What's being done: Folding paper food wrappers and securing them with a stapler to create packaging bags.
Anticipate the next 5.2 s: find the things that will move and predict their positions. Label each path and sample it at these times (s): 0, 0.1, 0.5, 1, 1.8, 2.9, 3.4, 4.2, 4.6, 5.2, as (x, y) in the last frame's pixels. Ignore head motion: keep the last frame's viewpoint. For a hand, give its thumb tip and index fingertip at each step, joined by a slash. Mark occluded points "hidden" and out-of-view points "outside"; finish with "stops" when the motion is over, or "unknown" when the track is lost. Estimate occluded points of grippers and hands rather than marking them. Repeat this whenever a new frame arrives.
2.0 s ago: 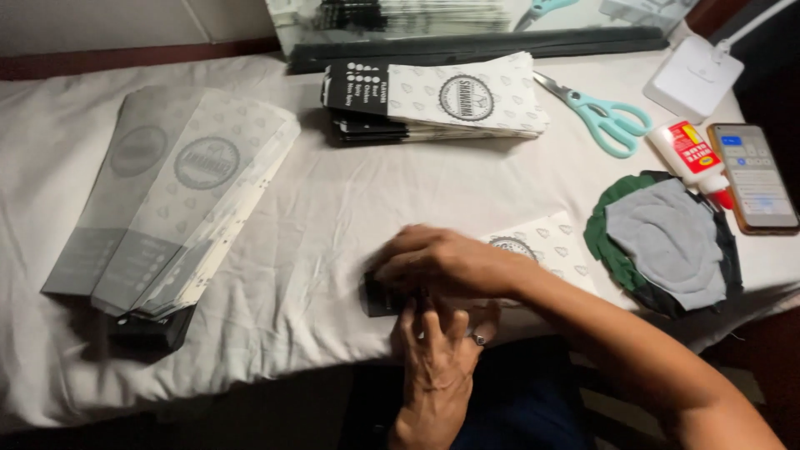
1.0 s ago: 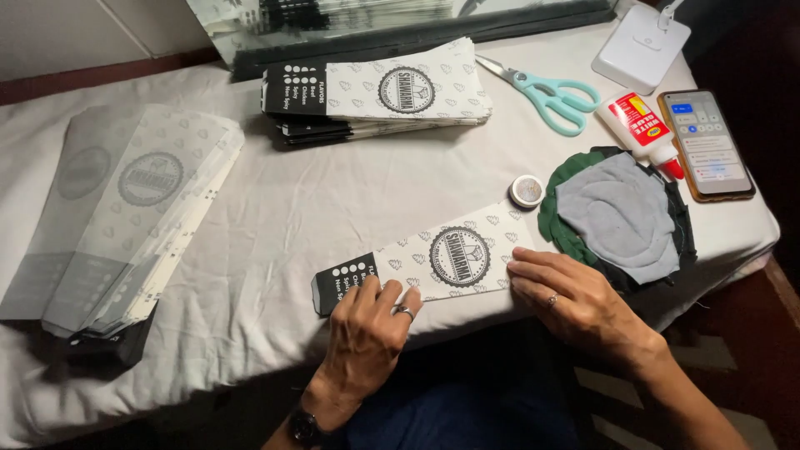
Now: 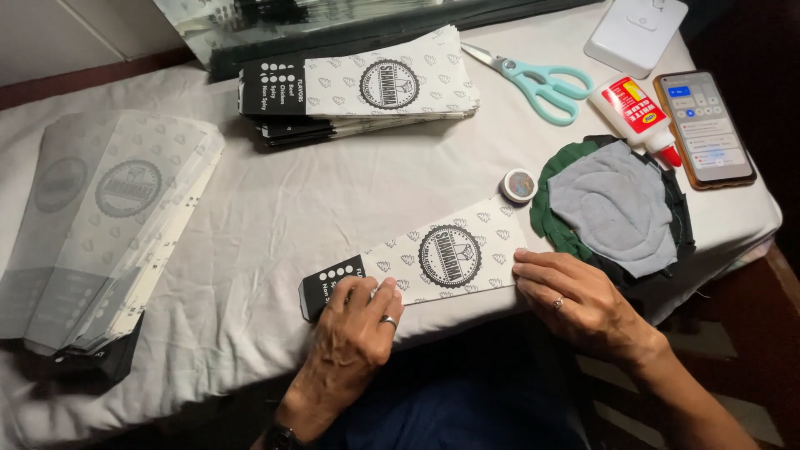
small round jar: (519, 186) (519, 186) (519, 186) (505, 285) hidden (490, 212) (523, 210) stops
folded shawarma wrapper bunch: (419, 262) (418, 263) (419, 263) (414, 264) (413, 276) (414, 278) (421, 269) (414, 282) (464, 323) (429, 264)
folded shawarma wrapper: hidden hidden hidden hidden hidden hidden hidden (414, 211) (371, 66) (358, 71)
left hand: (390, 293)/(391, 297) (390, 296)/(390, 302) (406, 329)/(454, 295) (410, 325)/(449, 294) (418, 320)/(444, 301) (438, 342)/(449, 306) (372, 292)/(391, 306) (375, 226)/(368, 223) (315, 21)/(303, 22) (408, 235)/(408, 221)
right hand: (524, 294)/(519, 285) (523, 295)/(517, 285) (521, 234)/(527, 212) (518, 298)/(501, 276) (501, 222)/(496, 206) (492, 228)/(485, 215) (520, 257)/(511, 238) (441, 280)/(435, 272) (492, 340)/(493, 344) (455, 283)/(451, 272)

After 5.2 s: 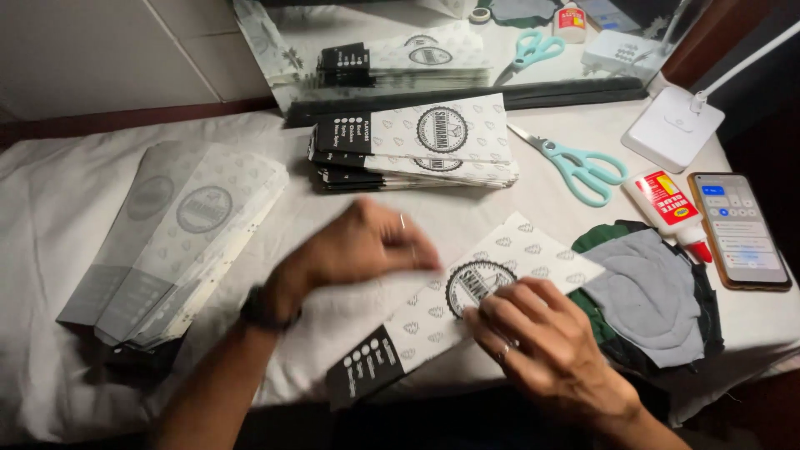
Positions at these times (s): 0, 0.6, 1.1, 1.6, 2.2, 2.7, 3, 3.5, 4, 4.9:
folded shawarma wrapper bunch: (452, 304) (414, 303) (420, 311) (452, 365) (437, 303) (433, 320) (427, 325) (482, 376) (463, 349) (441, 331)
folded shawarma wrapper: hidden hidden (416, 206) (416, 124) (394, 132) (394, 132) (394, 132) hidden hidden hidden
folded shawarma wrapper: hidden hidden hidden hidden hidden hidden (430, 260) (408, 141) (398, 142) (398, 142)
left hand: (435, 275)/(436, 263) (409, 289)/(405, 286) (387, 179)/(379, 179) (393, 118)/(389, 118) (437, 291)/(420, 285) (426, 298)/(421, 290) (411, 260)/(405, 254) (387, 97)/(388, 98) (447, 253)/(442, 240) (424, 281)/(416, 275)
right hand: (473, 325)/(471, 314) (433, 293)/(422, 280) (465, 358)/(475, 359) (483, 395)/(495, 397) (472, 277)/(462, 282) (446, 303)/(457, 287) (467, 338)/(476, 338) (539, 429)/(531, 412) (516, 345)/(501, 326) (468, 322)/(478, 328)

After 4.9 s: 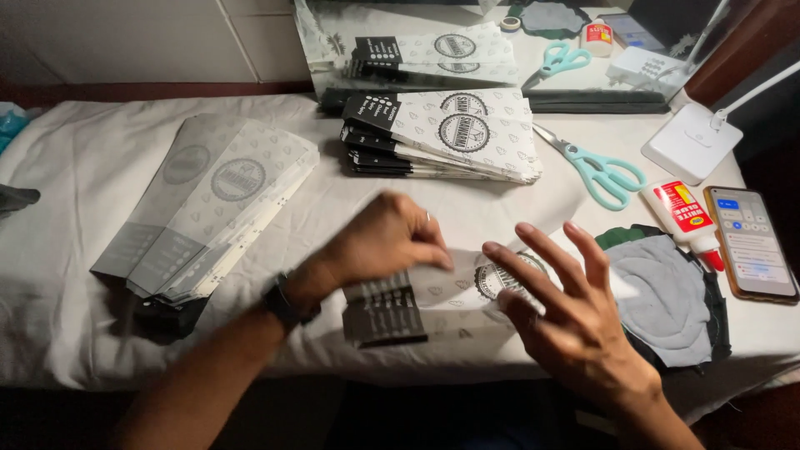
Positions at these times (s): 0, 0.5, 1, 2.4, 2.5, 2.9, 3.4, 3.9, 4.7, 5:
folded shawarma wrapper bunch: (475, 306) (520, 358) (454, 207) (444, 119) stops
unfolded printed wrapper sheet: hidden hidden hidden hidden hidden hidden (411, 266) (419, 287) (411, 288) (409, 289)
left hand: (452, 265)/(445, 258) (418, 66)/(428, 71) (400, 110)/(399, 110) (238, 248)/(228, 229) (233, 248)/(229, 230) (199, 243)/(215, 243) (331, 355)/(337, 341) (305, 352)/(303, 319) (205, 267)/(197, 284) (184, 254)/(183, 274)
right hand: (501, 300)/(511, 306) (547, 408)/(536, 389) (513, 171)/(504, 168) (465, 221)/(460, 187) (464, 224)/(459, 192) (458, 237)/(450, 207) (510, 263)/(485, 269) (483, 284)/(498, 254) (473, 283)/(470, 264) (470, 286)/(465, 265)

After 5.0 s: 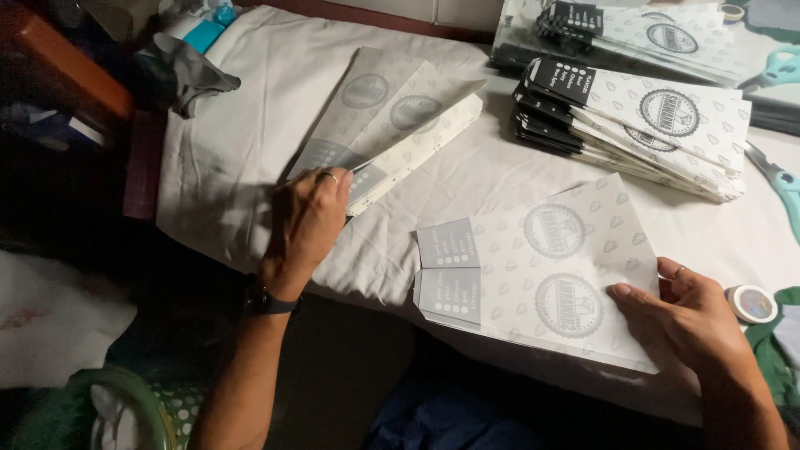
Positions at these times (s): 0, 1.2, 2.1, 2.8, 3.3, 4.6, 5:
unfolded printed wrapper sheet: (538, 271) (447, 142) (396, 108) stops
unfolded printed wrapper bunch: (388, 125) (286, 41) (547, 314) (585, 269) (595, 266) stops
left hand: (347, 170)/(340, 188) (209, 67)/(213, 66) (499, 417)/(501, 413) (509, 297)/(496, 296) (499, 302)/(492, 298) (488, 295)/(474, 296) (512, 309)/(513, 294)
right hand: (617, 288)/(610, 265) (530, 149)/(535, 134) (636, 237)/(627, 250) (703, 309)/(724, 281) (547, 323)/(539, 318) (539, 313)/(547, 316) (537, 313)/(552, 313)

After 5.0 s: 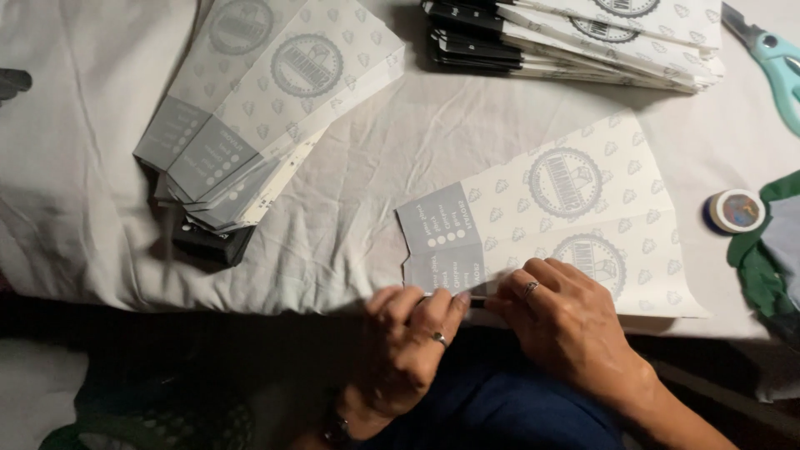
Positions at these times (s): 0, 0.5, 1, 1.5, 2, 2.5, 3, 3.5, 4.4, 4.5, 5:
small round jar: (735, 211) (735, 211) (735, 211) (735, 211) (735, 211) (735, 211) (735, 211) (695, 246) (649, 324) (579, 313) (568, 310)
left hand: (461, 309)/(457, 294) (450, 314)/(492, 307) (444, 311)/(518, 304) (436, 307)/(563, 311) (441, 311)/(574, 310) (438, 304)/(576, 312) (437, 307)/(573, 314) (447, 309)/(572, 308) (446, 310)/(576, 312) (448, 310)/(574, 311) (461, 322)/(553, 310)
right hand: (494, 297)/(510, 295) (553, 309)/(548, 306) (532, 304)/(547, 302) (607, 315)/(600, 306) (585, 308)/(602, 305) (619, 315)/(632, 311) (646, 313)/(652, 300) (682, 261)/(687, 249) (631, 356)/(636, 328) (590, 349)/(591, 318) (574, 344)/(576, 313)

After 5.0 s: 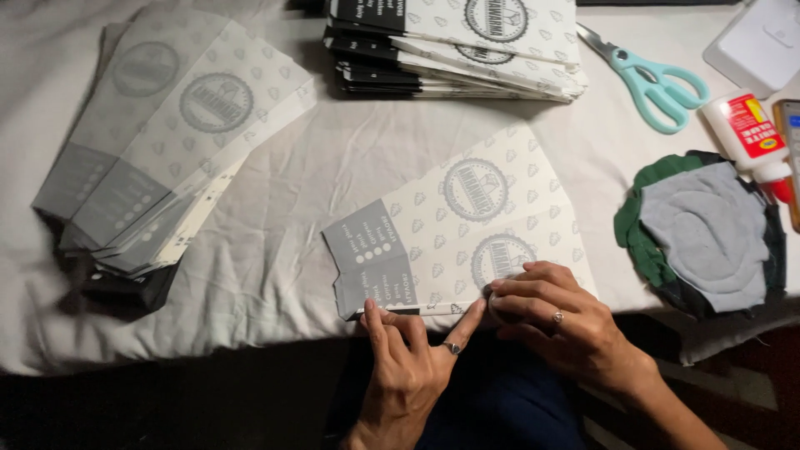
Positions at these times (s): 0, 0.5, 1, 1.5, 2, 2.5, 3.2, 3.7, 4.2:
small round jar: (495, 304) (472, 316) (433, 314) (370, 304) (397, 244) (403, 234) hidden hidden hidden
left hand: (400, 331)/(479, 305) (421, 337)/(418, 315) (462, 361)/(436, 308) (388, 332)/(382, 328) (361, 301)/(363, 296) (416, 261)/(427, 231) (340, 325)/(338, 304) (333, 327)/(326, 303) (304, 299)/(306, 271)
right hand: (505, 335)/(501, 306) (468, 349)/(463, 291) (488, 327)/(490, 313) (497, 314)/(494, 318) (495, 317)/(495, 321) stops

